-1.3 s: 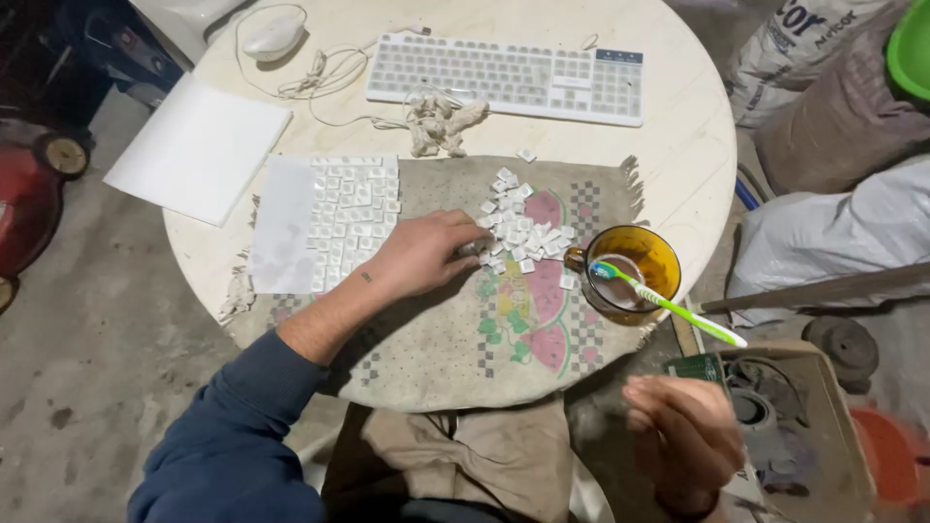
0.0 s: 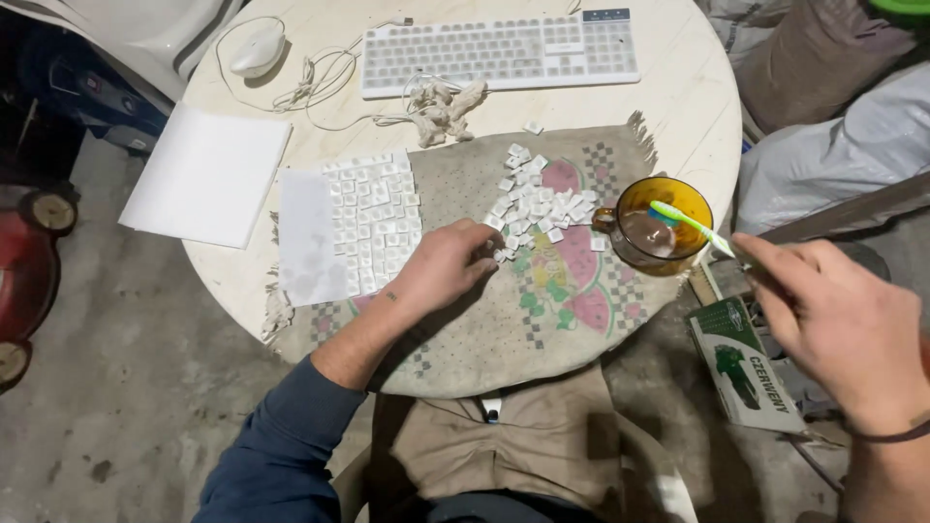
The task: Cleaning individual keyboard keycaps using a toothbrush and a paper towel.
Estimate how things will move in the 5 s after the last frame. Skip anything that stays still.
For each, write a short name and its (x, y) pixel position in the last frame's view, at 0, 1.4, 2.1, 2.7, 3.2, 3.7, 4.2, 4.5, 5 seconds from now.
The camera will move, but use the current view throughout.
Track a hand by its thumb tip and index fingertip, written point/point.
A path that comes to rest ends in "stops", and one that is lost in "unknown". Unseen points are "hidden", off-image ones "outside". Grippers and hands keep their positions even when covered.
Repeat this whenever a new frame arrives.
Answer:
green and white toothbrush: (708, 235) (528, 322) (512, 331) (511, 340) (527, 339) (519, 344) (530, 357) (528, 356) (516, 365)
white keycap: hidden (486, 293) (469, 302) (466, 309) (479, 335) (473, 331) (478, 346) (476, 349) (470, 351)
left hand: (495, 265)/(496, 245) (482, 306)/(489, 285) (471, 312)/(480, 292) (467, 319)/(478, 297) (479, 343)/(487, 320) (475, 345)/(487, 322) (487, 361)/(494, 336) (479, 358)/(487, 336) (483, 366)/(491, 337)
right hand: (757, 286)/(739, 246) (555, 354)/(542, 320) (538, 363)/(527, 335) (540, 366)/(532, 337) (568, 361)/(549, 336) (558, 366)/(536, 342) (572, 377)/(553, 352) (572, 378)/(552, 354) (563, 378)/(543, 355)

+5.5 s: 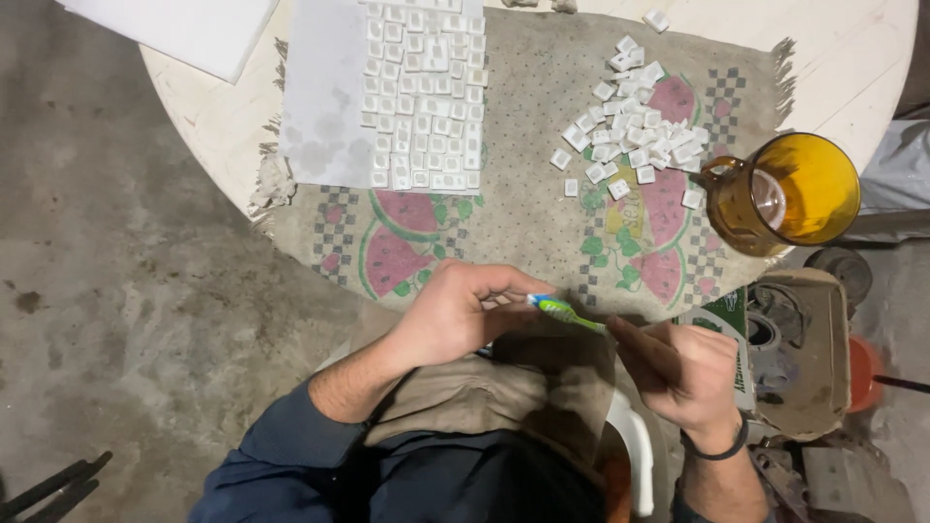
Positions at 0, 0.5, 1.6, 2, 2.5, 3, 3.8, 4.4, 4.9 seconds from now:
green and white toothbrush: (584, 321) (582, 318) (576, 311) (563, 303) (549, 319) (580, 306) (592, 304) (581, 310) (583, 316)
white keycap: (533, 299) (525, 296) (526, 279) (521, 269) (534, 287) (521, 289) (520, 290) (535, 298) (529, 297)
left hand: (527, 315)/(547, 291) (508, 313)/(548, 289) (520, 293)/(521, 274) (522, 286)/(529, 256) (515, 295)/(533, 266) (518, 299)/(528, 271) (517, 304)/(525, 282) (532, 311)/(528, 291) (526, 311)/(525, 293)
right hand: (619, 340)/(611, 318) (617, 341)/(607, 318) (605, 337)/(594, 306) (579, 334)/(581, 304) (585, 343)/(580, 309) (608, 333)/(610, 303) (622, 330)/(620, 306) (611, 344)/(606, 312) (613, 342)/(612, 311)

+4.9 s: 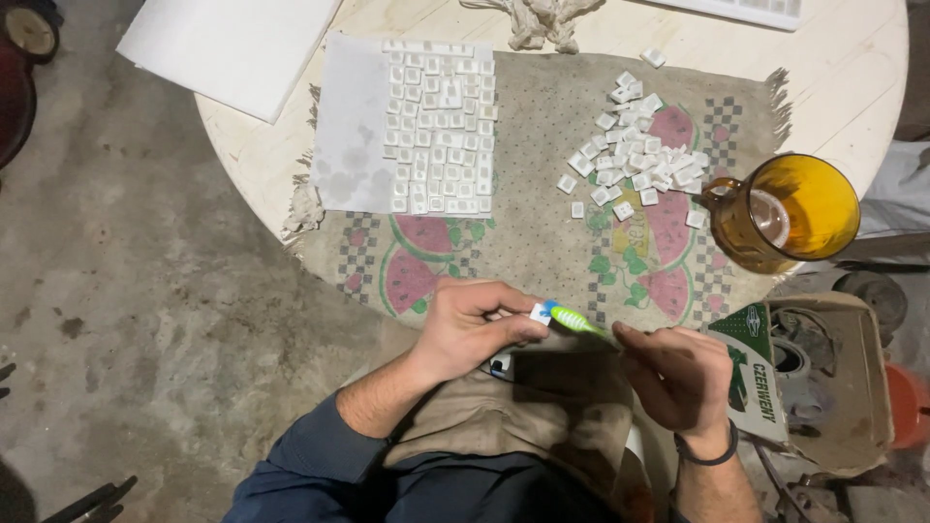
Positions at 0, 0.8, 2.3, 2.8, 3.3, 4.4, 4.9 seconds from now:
green and white toothbrush: (594, 331) (591, 334) hidden hidden (820, 251) stops
white keycap: (541, 312) (534, 304) hidden hidden (306, 218) hidden (426, 261)
left hand: (538, 326)/(537, 309) (531, 317)/(532, 300) (341, 213)/(307, 200) (334, 209)/(332, 198) (301, 236)/(294, 210) (435, 276)/(436, 265) (209, 277)/(268, 222)

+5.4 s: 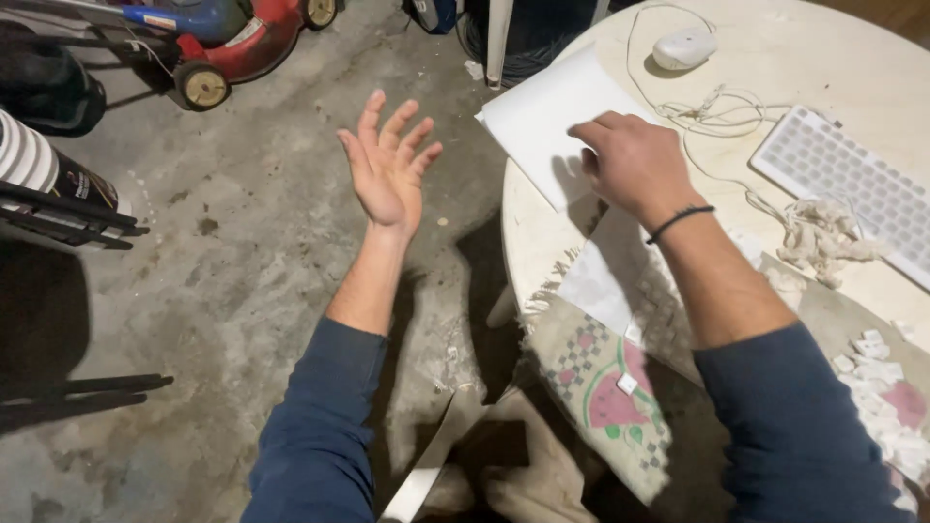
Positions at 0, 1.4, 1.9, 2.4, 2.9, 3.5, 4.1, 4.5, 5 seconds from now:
white keycap: (626, 384) (626, 384) (626, 384) (626, 384) (604, 397) (573, 417) hidden hidden hidden
white paper towel sheet: (559, 128) (657, 235) (839, 424) (624, 449) (555, 381) (586, 415) (556, 473) (559, 490) (568, 489)
left hand: (341, 131)/(383, 89) (590, 29)/(612, 9) (641, 281)/(696, 174) (587, 453)/(600, 394) (518, 384)/(535, 363) (526, 392)/(574, 391) (574, 447)/(585, 433) (584, 486)/(599, 461) (577, 446)/(581, 434)
right hand: (593, 160)/(577, 135) (713, 196)/(711, 188) outside (758, 435)/(766, 385) (663, 399)/(660, 361) (586, 444)/(586, 418) (656, 461)/(671, 448) (666, 483)/(693, 449) (685, 474)/(703, 447)

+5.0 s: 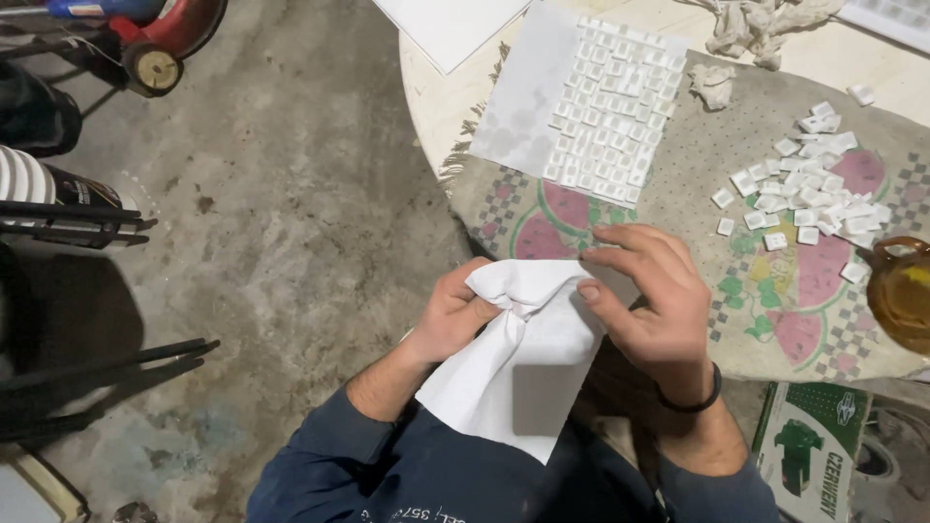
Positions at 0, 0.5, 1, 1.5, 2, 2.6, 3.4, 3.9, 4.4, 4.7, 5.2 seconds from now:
white keycap: hidden (545, 290) (530, 285) (537, 271) (523, 283) (551, 262) (553, 112) (542, 120) (549, 113) stops
white paper towel sheet: (519, 349) (558, 307) (549, 293) (541, 291) (544, 281) (521, 291) (382, 198) (383, 197) (385, 196) (365, 171) (417, 62)
left hand: (504, 302)/(511, 292) (492, 297)/(536, 258) (516, 289)/(538, 282) (508, 285)/(531, 280) (510, 289)/(525, 274) (477, 276)/(493, 261) (335, 193)/(343, 172) (345, 195)/(353, 175) (348, 196)/(357, 177) (327, 177)/(329, 151) (383, 22)/outside
right hand: (581, 286)/(591, 255) (607, 269)/(614, 257) (531, 297)/(535, 277) (538, 271)/(550, 259) (524, 287)/(529, 275) (553, 260)/(566, 249) (568, 116)/(570, 101) (545, 131)/(559, 117) (554, 119)/(578, 110) (621, 173)/(641, 168) (691, 288)/(694, 281)

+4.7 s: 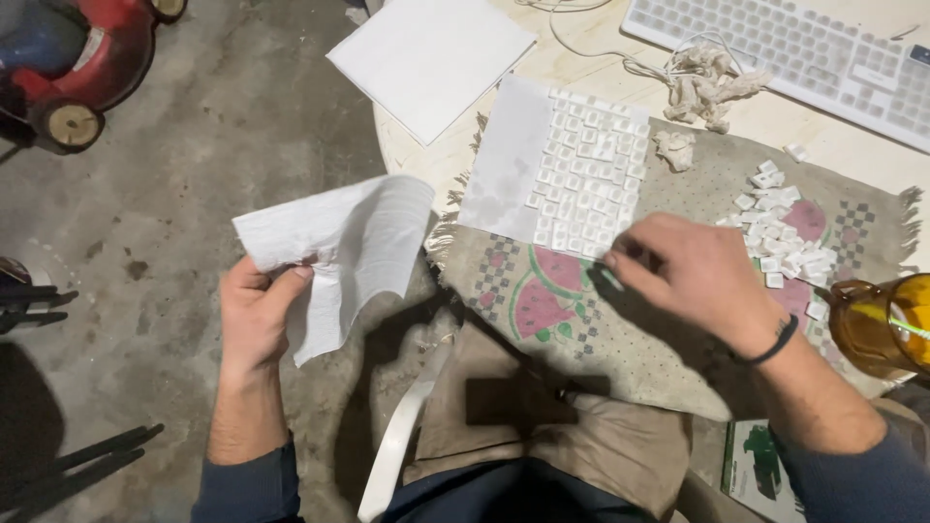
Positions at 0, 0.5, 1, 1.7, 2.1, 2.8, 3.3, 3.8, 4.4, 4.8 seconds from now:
green and white toothbrush: (892, 321) (892, 321) (892, 321) (892, 321) (892, 321) (892, 321) (892, 321) (892, 321) outside outside
white keycap: (535, 200) (535, 200) (535, 200) (535, 200) (535, 200) (531, 195) (544, 201) (563, 276) (614, 367) (675, 333)
white paper towel sheet: (341, 254) (387, 140) (414, 159) (412, 245) (414, 207) (411, 186) stops
left hand: (305, 269)/(306, 243) (355, 108)/(360, 75) (398, 133)/(409, 90) (418, 206)/(440, 189) (436, 158)/(453, 141) (522, 209)/(519, 193) (535, 209)/(530, 200) (559, 293)/(564, 269) (603, 378)/(611, 360) (670, 344)/(671, 329)
right hand: (609, 257)/(625, 249) (678, 354)/(678, 346) (676, 356)/(682, 349) (676, 351)/(681, 346) (670, 349)/(678, 344) (675, 349)/(683, 344) (679, 347)/(686, 345) (882, 367)/(875, 365) outside outside

